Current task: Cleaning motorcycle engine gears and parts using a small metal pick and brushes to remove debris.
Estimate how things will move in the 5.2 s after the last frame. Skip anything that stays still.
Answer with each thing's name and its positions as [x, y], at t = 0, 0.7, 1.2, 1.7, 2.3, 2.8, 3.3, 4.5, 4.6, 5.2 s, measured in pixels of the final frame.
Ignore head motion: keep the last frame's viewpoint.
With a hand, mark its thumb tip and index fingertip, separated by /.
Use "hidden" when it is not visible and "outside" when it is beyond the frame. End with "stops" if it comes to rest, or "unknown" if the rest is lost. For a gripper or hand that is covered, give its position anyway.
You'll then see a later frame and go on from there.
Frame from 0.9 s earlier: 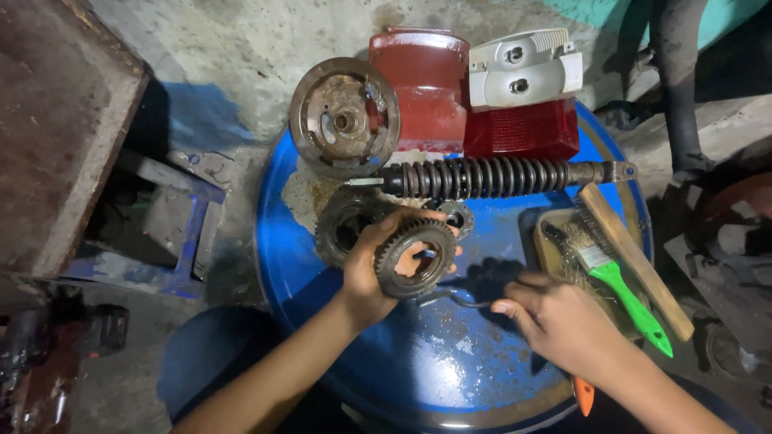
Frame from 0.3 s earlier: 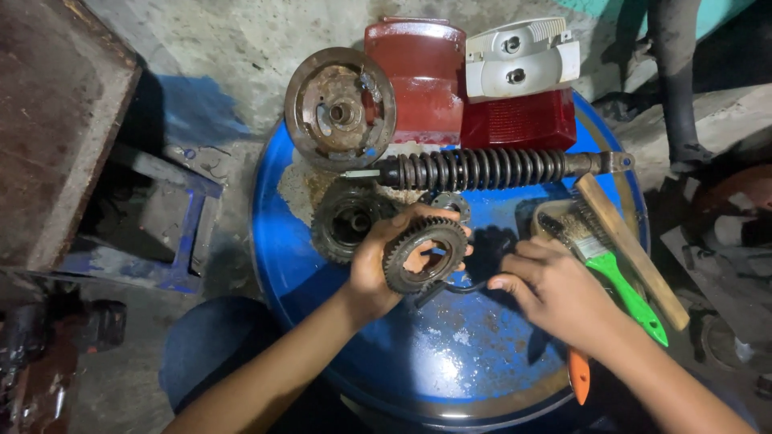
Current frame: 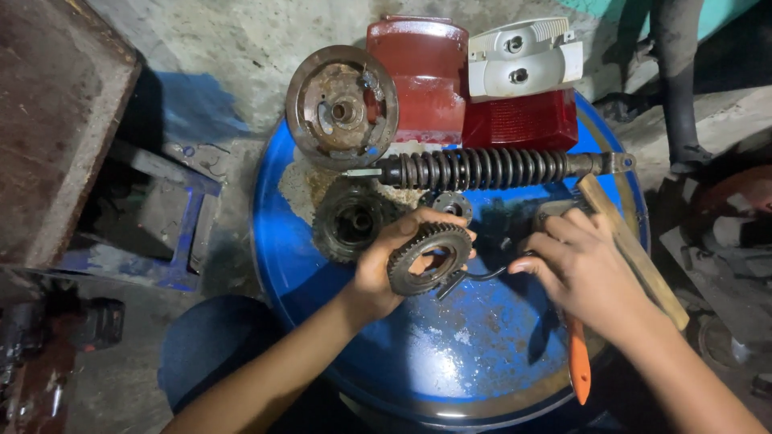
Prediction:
toothed metal ring gear: [429, 258] [419, 252] [412, 248] [409, 246] [408, 247] [405, 247] [399, 248] [405, 252] [403, 252] [399, 258]
small black curved-handle brush: [496, 274] [486, 261] [481, 255] [464, 279] [480, 268] [465, 281] [471, 275] [480, 270] [472, 280] [491, 270]
left hand: [415, 224]/[461, 225] [399, 211]/[442, 212] [392, 218]/[433, 206] [390, 220]/[428, 205] [388, 217]/[422, 204] [384, 215]/[420, 203] [369, 216]/[409, 203] [375, 222]/[419, 206] [373, 224]/[419, 205] [359, 226]/[423, 215]
right hand: [512, 273]/[532, 258] [512, 267]/[532, 266] [507, 268]/[514, 265] [485, 288]/[483, 293] [502, 277]/[509, 280] [482, 292]/[505, 331] [492, 287]/[514, 321] [501, 283]/[517, 307] [492, 292]/[511, 325] [523, 285]/[554, 315]

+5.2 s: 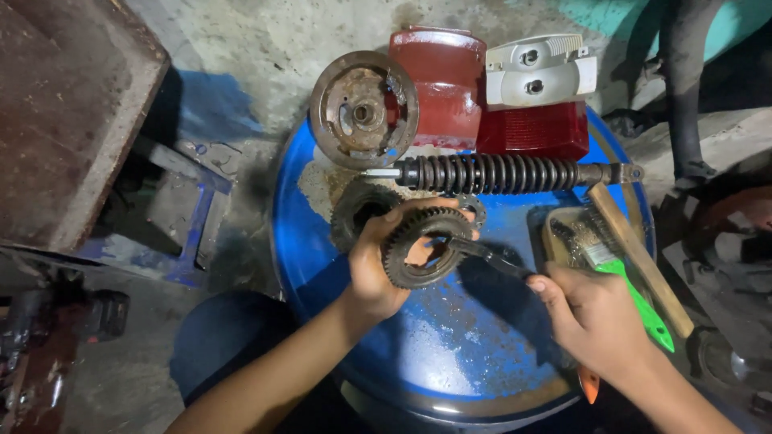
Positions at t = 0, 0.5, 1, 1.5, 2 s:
toothed metal ring gear: [426, 247] [431, 250] [441, 259] [435, 252] [432, 251]
small black curved-handle brush: [508, 266] [505, 273] [503, 275] [495, 272] [487, 271]
left hand: [389, 215]/[450, 207] [385, 192]/[461, 206] [397, 199]/[472, 215] [394, 197]/[465, 207] [392, 202]/[457, 207]
right hand: [539, 281]/[568, 311] [542, 288]/[571, 319] [530, 283]/[569, 320] [518, 279]/[562, 316] [508, 278]/[545, 310]

